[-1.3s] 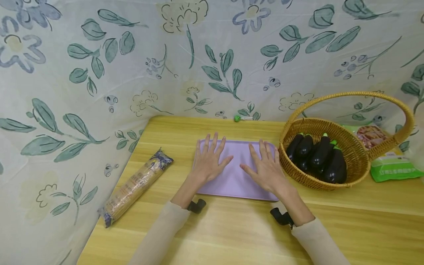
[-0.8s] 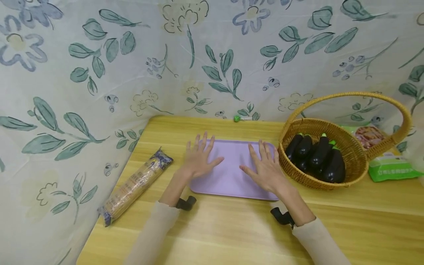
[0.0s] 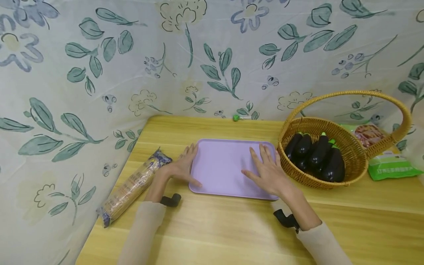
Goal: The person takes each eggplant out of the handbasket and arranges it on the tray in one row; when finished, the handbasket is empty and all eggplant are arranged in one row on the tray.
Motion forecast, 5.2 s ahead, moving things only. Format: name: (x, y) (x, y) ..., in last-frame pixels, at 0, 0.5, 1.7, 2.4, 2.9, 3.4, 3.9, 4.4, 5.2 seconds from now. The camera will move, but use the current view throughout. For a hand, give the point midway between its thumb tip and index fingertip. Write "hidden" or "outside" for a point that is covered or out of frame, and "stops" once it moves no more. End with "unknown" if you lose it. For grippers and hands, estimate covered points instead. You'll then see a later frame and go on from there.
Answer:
dark purple eggplant: (319, 152) (319, 152) (320, 150) (318, 150) (315, 145) (311, 140) (308, 137) (311, 143) (301, 160)

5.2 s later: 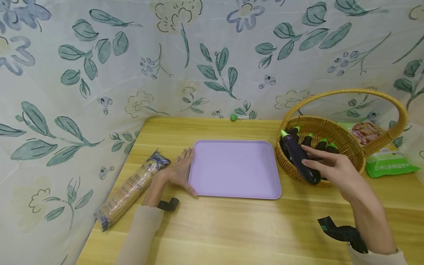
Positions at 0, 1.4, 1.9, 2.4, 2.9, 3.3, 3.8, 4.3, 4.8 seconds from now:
dark purple eggplant: (299, 158) (205, 161) (200, 163) (196, 165) stops
right hand: (307, 152) (208, 157) (204, 158) (201, 160) (201, 161) (203, 159) (227, 153) (281, 144) (301, 129)

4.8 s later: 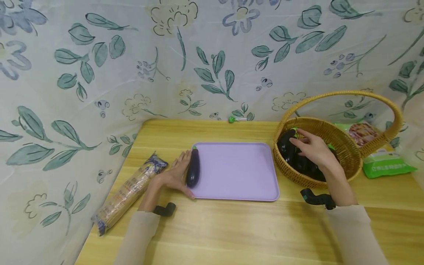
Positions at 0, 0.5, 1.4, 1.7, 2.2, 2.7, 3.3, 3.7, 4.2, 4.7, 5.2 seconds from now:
dark purple eggplant: (286, 141) (286, 142) (286, 143) (288, 144) (292, 146) (305, 155) (284, 172) (244, 169) (213, 166) (206, 165) (206, 166)
right hand: (298, 133) (292, 132) (291, 135) (294, 136) (300, 138) (311, 150) (292, 168) (248, 167) (216, 165) (207, 164) (206, 165)

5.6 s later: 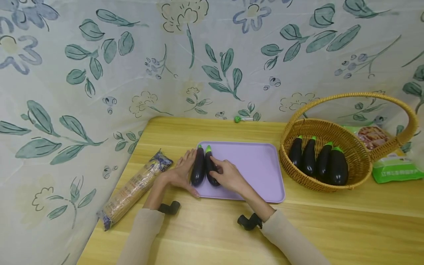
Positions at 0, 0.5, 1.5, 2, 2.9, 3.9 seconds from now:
right hand: (213, 165) (213, 164) (217, 162) (221, 161) (288, 154) (316, 146)

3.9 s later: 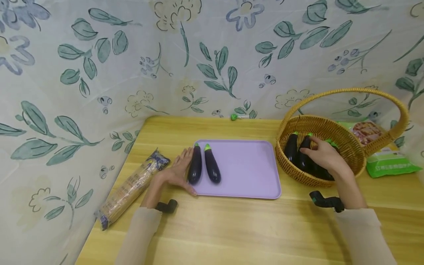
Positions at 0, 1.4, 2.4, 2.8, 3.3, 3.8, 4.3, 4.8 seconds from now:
dark purple eggplant: (304, 152) (300, 148) (301, 150) (305, 148) (301, 167) (255, 162) (224, 162) (219, 165)
right hand: (310, 142) (303, 145) (306, 142) (311, 139) (305, 157) (258, 156) (226, 155) (220, 159)

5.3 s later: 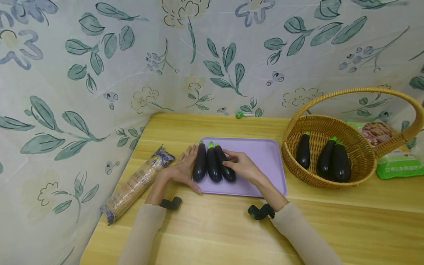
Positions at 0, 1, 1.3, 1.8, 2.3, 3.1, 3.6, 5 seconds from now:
dark purple eggplant: (303, 151) (303, 151) (303, 151) (307, 149) (305, 151) (320, 148) (307, 163) (234, 162)
right hand: (227, 155) (297, 146) (314, 139) (312, 140) (310, 143) (324, 139) (310, 156) (235, 158)

